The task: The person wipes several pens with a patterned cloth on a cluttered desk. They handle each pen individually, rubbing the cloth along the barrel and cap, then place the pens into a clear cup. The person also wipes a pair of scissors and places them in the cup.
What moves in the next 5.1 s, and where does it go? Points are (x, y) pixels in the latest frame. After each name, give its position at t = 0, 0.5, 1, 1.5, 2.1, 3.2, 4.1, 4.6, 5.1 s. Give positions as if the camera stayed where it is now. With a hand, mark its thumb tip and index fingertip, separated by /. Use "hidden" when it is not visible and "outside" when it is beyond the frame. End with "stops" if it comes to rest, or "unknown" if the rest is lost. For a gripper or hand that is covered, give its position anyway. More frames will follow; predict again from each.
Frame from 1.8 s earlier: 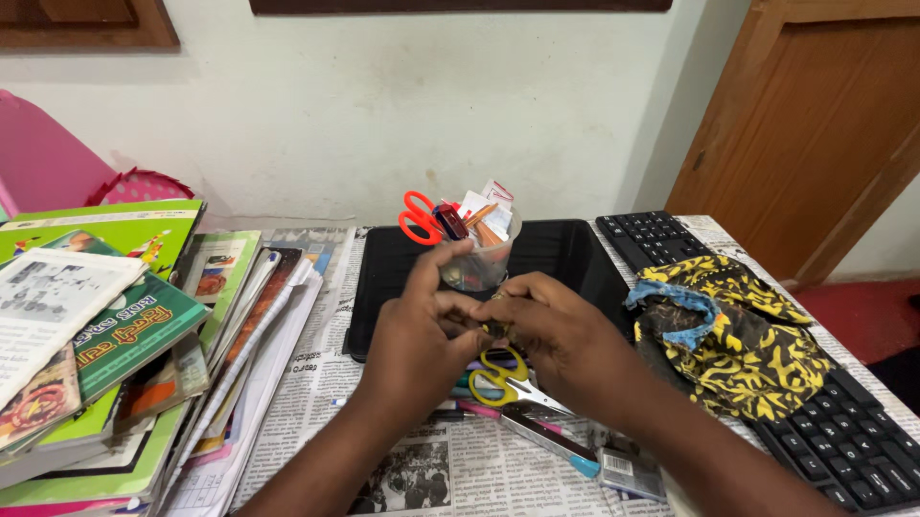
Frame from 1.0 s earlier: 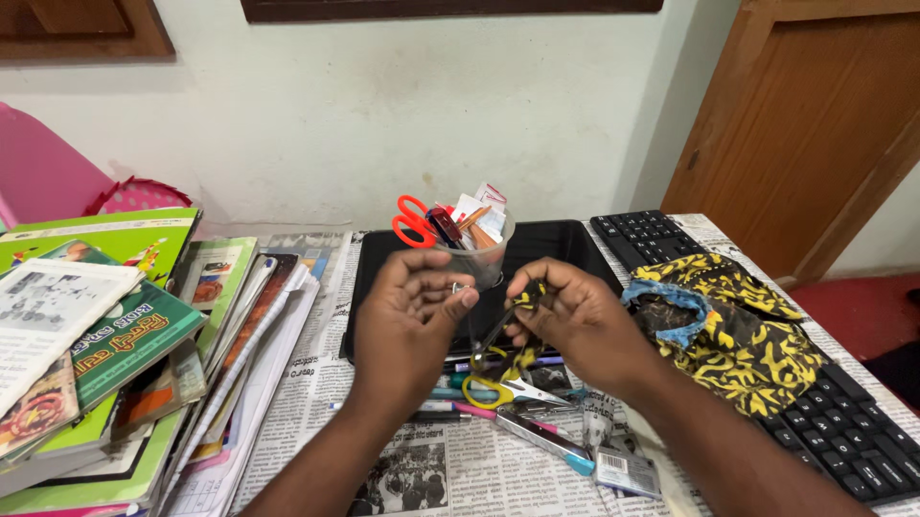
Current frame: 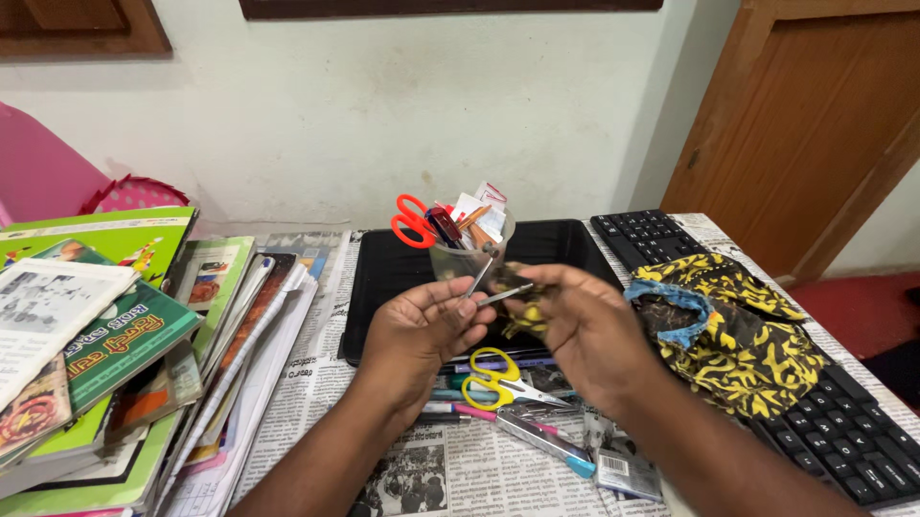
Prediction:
metal drawing compass: (486, 290) (493, 294) (479, 287) (488, 289) (488, 297) (502, 279) (495, 299) (509, 288) (506, 295)
small yellow-and-black cloth scrap: (523, 304) (547, 268) (496, 300) (507, 295) (510, 279) (500, 305) (519, 280) (510, 295) (522, 269)
left hand: (468, 303)/(473, 285) (474, 307)/(479, 290) (471, 306)/(476, 294) (475, 311)/(479, 298) (478, 314)/(476, 300) (487, 324)/(474, 291) (482, 315)/(459, 287) (490, 317)/(471, 288) (491, 316)/(472, 287)
right hand: (537, 300)/(522, 273) (572, 259)/(566, 245) (512, 345)/(490, 290) (520, 320)/(504, 299) (510, 312)/(504, 294) (509, 319)/(499, 304) (516, 307)/(504, 293) (537, 307)/(516, 283) (531, 300)/(525, 283)

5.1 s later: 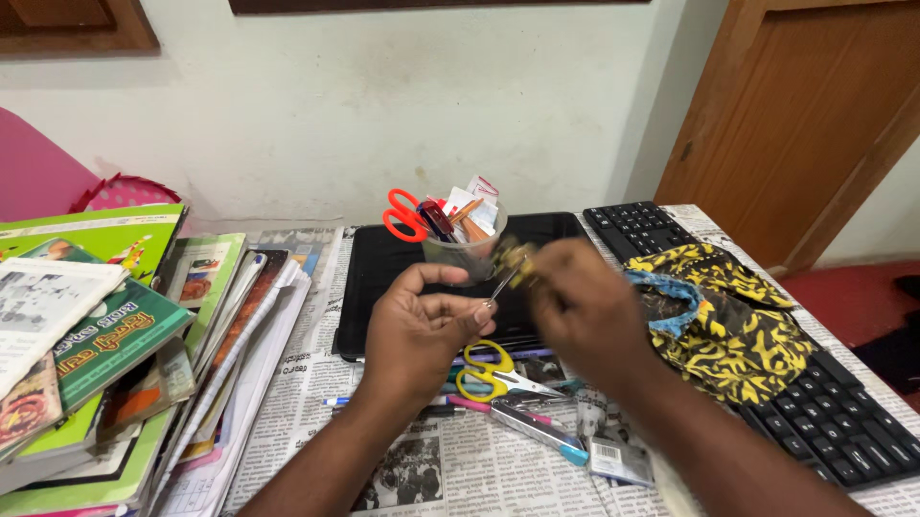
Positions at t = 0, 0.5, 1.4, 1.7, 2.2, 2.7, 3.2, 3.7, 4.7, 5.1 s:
metal drawing compass: (497, 289) (479, 283) (476, 295) (472, 288) (457, 286) (477, 288) (478, 299) (476, 303) (463, 297) (479, 323)
small yellow-and-black cloth scrap: (513, 263) (494, 294) (507, 282) (524, 265) (509, 296) (549, 248) (498, 287) (513, 287) (484, 337) (494, 323)
left hand: (483, 310)/(464, 282) (482, 309)/(494, 298) (482, 318)/(491, 297) (488, 313)/(491, 303) (472, 300)/(470, 294) (483, 306)/(485, 300) (479, 307)/(489, 308) (477, 314)/(488, 308) (470, 302)/(488, 312) (484, 327)/(511, 317)
right hand: (522, 293)/(516, 276) (527, 306)/(511, 287) (514, 297)/(506, 276) (528, 282)/(522, 269) (524, 306)/(517, 293) (552, 260)/(548, 253) (526, 303)/(518, 280) (530, 300)/(531, 284) (489, 350)/(489, 332) (499, 324)/(504, 308)

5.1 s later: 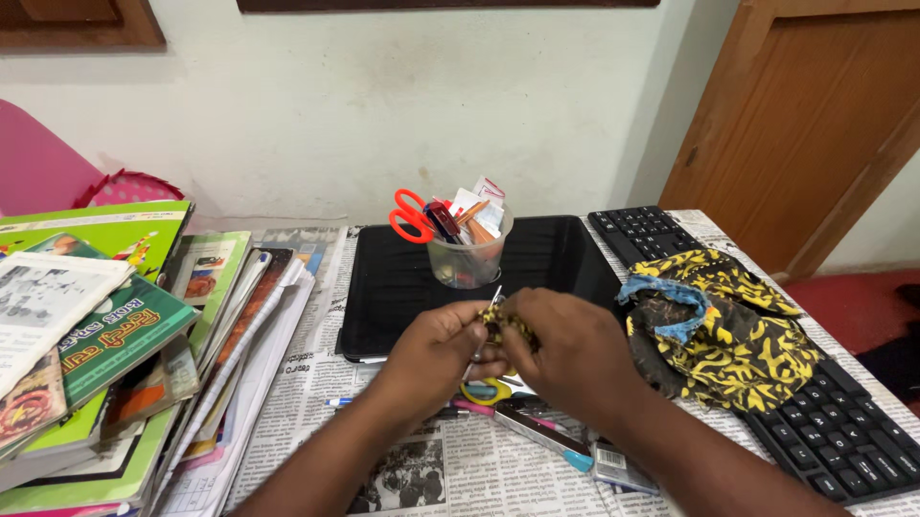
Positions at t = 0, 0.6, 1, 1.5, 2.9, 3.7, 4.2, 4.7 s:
metal drawing compass: (484, 325) (484, 301) (494, 294) (499, 325) (474, 284) (488, 299) (503, 287) (487, 293)
small yellow-and-black cloth scrap: (500, 325) (480, 317) (482, 316) (502, 290) (472, 314) (510, 280) (483, 295) (508, 273)
left hand: (489, 329)/(516, 319) (492, 327)/(504, 295) (494, 336)/(507, 298) (497, 342)/(506, 304) (454, 313)/(481, 323) (488, 314)/(496, 313) (479, 302)/(494, 320) (474, 301)/(490, 307)
right hand: (506, 326)/(511, 310) (502, 329)/(491, 296) (507, 328)/(501, 315) (511, 308)/(506, 295) (514, 322)/(506, 305) (526, 292)/(511, 275) (514, 317)/(499, 299) (522, 300)/(509, 285)

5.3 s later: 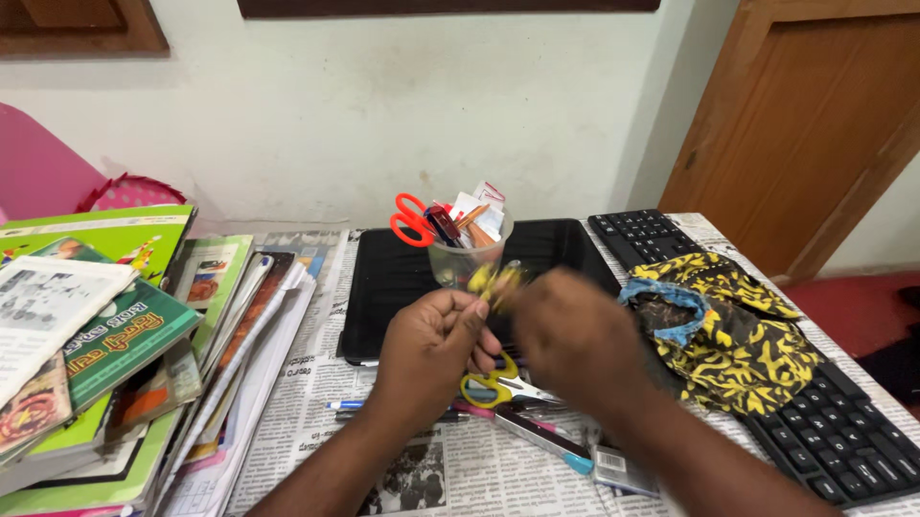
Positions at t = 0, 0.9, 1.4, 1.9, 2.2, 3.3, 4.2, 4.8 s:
metal drawing compass: (489, 290) (469, 326) (485, 302) (480, 276) (478, 281) (470, 301) (474, 311) (455, 291)
small yellow-and-black cloth scrap: (496, 284) (502, 296) (542, 269) (532, 259) (481, 297) (489, 324) stops
left hand: (482, 310)/(491, 317) (491, 317)/(494, 322) (485, 311)/(488, 309) (463, 295)/(475, 299) (489, 324)/(493, 307) (472, 307)/(469, 299) (465, 301)/(459, 295) (435, 275)/(428, 275)
right hand: (520, 315)/(510, 295) (532, 305)/(504, 277) (565, 277)/(543, 259) (562, 274)/(545, 249) (488, 329)/(482, 291) (488, 328)/(469, 324) (485, 330)/(466, 327) (488, 328)/(485, 343)

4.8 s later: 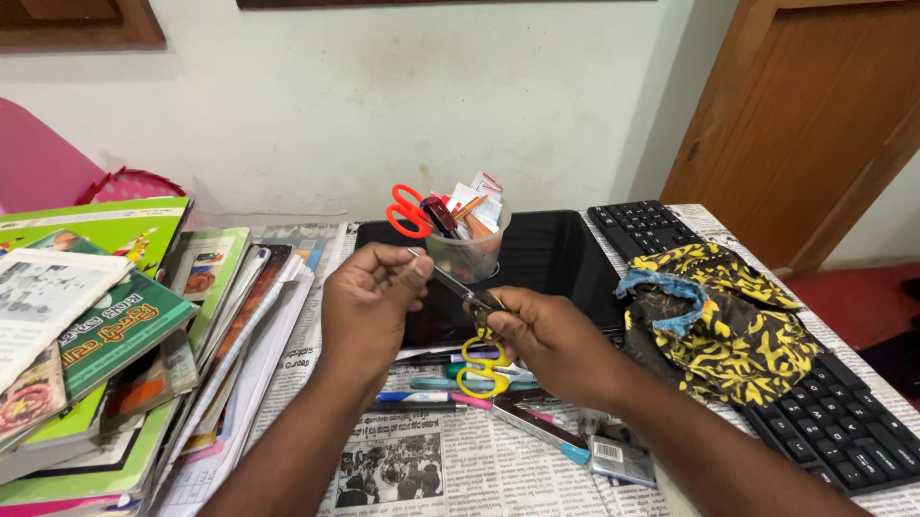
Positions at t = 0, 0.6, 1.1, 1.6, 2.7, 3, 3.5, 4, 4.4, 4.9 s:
metal drawing compass: (454, 284) (455, 287) (464, 296) (468, 295) (452, 314) (463, 305) (461, 301) (466, 298) (485, 311) (482, 319)
small yellow-and-black cloth scrap: (484, 317) (486, 320) (488, 324) (466, 325) (476, 307) (493, 295) (478, 299) (495, 315) (502, 319) (494, 310)
left hand: (434, 268)/(427, 268) (432, 270)/(427, 269) (444, 279)/(437, 279) (446, 289)/(467, 278) (472, 313)/(468, 305) (483, 313)/(484, 296) (474, 307)/(468, 293) (483, 317)/(467, 300) (490, 326)/(474, 303) (473, 314)/(470, 289)
right hand: (488, 321)/(485, 336) (488, 325)/(487, 338) (487, 329)/(490, 333) (502, 334)/(458, 283) (493, 325)/(484, 304) (501, 316)/(493, 292) (488, 322)/(484, 299) (491, 315)/(489, 287) (497, 310)/(493, 289) (498, 319)/(490, 297)

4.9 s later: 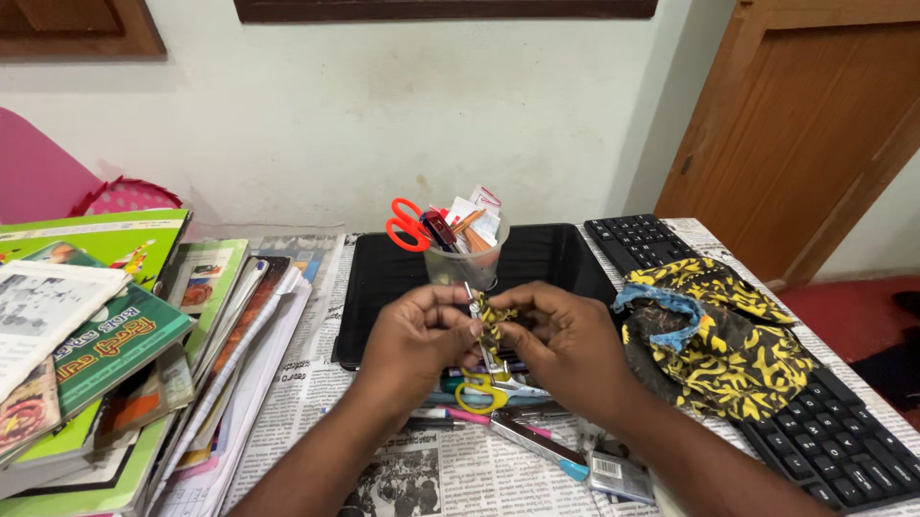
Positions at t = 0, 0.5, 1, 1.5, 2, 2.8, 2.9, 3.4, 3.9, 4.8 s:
metal drawing compass: (483, 330) (467, 310) (471, 311) (469, 325) (493, 360) (487, 355) (481, 333) (469, 318) (458, 291) (478, 304)
small yellow-and-black cloth scrap: (494, 322) (474, 338) (486, 339) (505, 302) (484, 312) (490, 314) (488, 329) (506, 332) (510, 295) (512, 294)
left hand: (473, 326)/(471, 301) (460, 315)/(453, 292) (474, 321)/(465, 298) (467, 323)/(465, 293) (489, 347)/(493, 331) (472, 330)/(475, 304) (468, 322)/(472, 295) (456, 312)/(452, 291) (443, 293)/(431, 284) (469, 313)/(459, 313)
right hand: (499, 330)/(491, 308) (496, 337)/(486, 323) (486, 338)/(478, 305) (504, 311)/(511, 291) (501, 327)/(500, 306) (511, 326)/(495, 309) (508, 334)/(484, 322) (506, 334)/(491, 314) (524, 299)/(515, 279) (520, 318)/(510, 290)

